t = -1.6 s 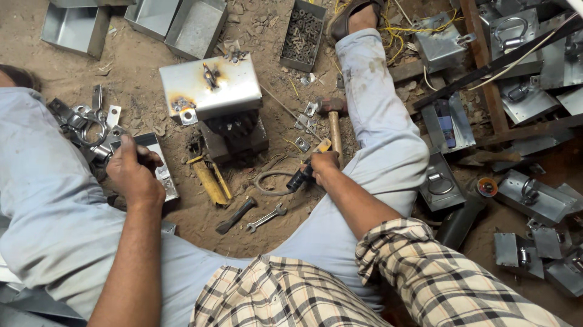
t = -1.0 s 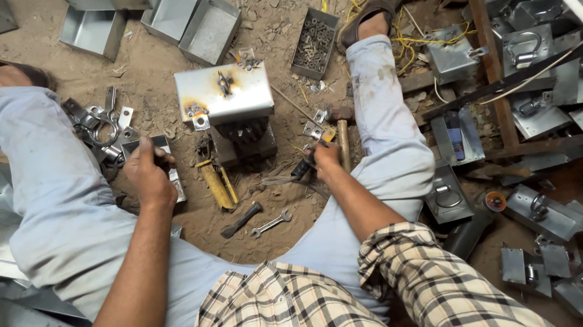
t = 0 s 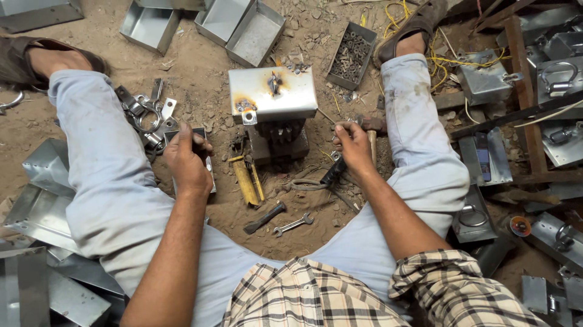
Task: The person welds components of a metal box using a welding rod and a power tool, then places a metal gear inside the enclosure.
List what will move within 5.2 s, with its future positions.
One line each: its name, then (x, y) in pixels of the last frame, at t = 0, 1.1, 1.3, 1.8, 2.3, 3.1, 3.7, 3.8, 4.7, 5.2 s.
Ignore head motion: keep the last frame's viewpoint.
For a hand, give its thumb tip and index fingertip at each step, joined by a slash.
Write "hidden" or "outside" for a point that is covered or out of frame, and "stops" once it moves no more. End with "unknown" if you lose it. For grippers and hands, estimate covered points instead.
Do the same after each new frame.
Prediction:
welded metal box with ring latch: (272, 93) (272, 93) (274, 98) (266, 96) (227, 123) (279, 102) (289, 108) (290, 110) (283, 106) (276, 102)
small dark welding glass: (198, 142) hidden hidden hidden (121, 96) (132, 102) (143, 89) stops
left hand: (183, 126)/(197, 142) (191, 118)/(202, 121) (210, 107)/(220, 109) (165, 98)/(178, 95) (120, 96)/(114, 88) (138, 97)/(130, 88) (147, 98)/(144, 89) (149, 98)/(147, 90) (150, 95)/(149, 86) (155, 93)/(153, 84)
right hand: (339, 127)/(339, 125) (331, 73)/(318, 90) (330, 72)/(315, 88) (311, 78)/(302, 79) (232, 106)/(226, 95) (295, 137)/(285, 129) (284, 84)/(271, 86) (286, 82)/(288, 82) (279, 90)/(287, 82) (288, 121)/(283, 117)

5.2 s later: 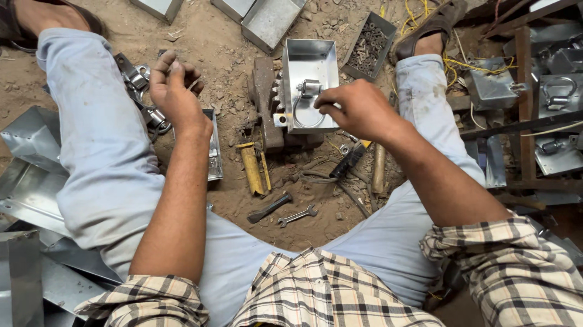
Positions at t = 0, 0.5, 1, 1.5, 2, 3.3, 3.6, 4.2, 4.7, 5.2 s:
welded metal box with ring latch: (311, 86) (313, 87) (315, 89) (440, 171) outside hidden hidden hidden hidden hidden
plain open metal box: (18, 280) (18, 280) (18, 280) (18, 280) (18, 280) (18, 280) (18, 280) (18, 280) (18, 280) outside
small dark welding glass: (165, 56) (163, 57) (167, 58) (178, 64) (183, 94) hidden hidden hidden hidden hidden
left hand: (177, 65)/(174, 54) (178, 65)/(176, 56) (179, 66)/(178, 57) (182, 73)/(184, 64) (177, 83)/(173, 80) (192, 83)/(206, 97) (180, 69)/(198, 85) outside outside outside
right hand: (322, 108)/(317, 103) (329, 117)/(317, 117) (319, 108)/(322, 94) (503, 164)/(503, 157) outside (300, 148)/(298, 144) (301, 143)/(299, 136) (313, 144)/(309, 137) (319, 142)/(316, 136) (322, 139)/(318, 134)

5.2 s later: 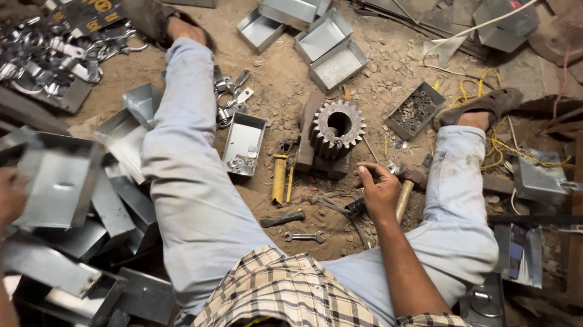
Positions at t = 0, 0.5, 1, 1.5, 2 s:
plain open metal box: (53, 180) (276, 97) (350, 106) stops
left hand: (42, 178)/(34, 181) (234, 106)/(229, 112) (327, 104)/(317, 107) (279, 119)/(276, 138) (276, 116)/(277, 132)
right hand: (361, 168)/(358, 164) (366, 165)/(363, 161) (397, 159)/(392, 157) (431, 173)/(434, 170) (405, 190)/(418, 192)

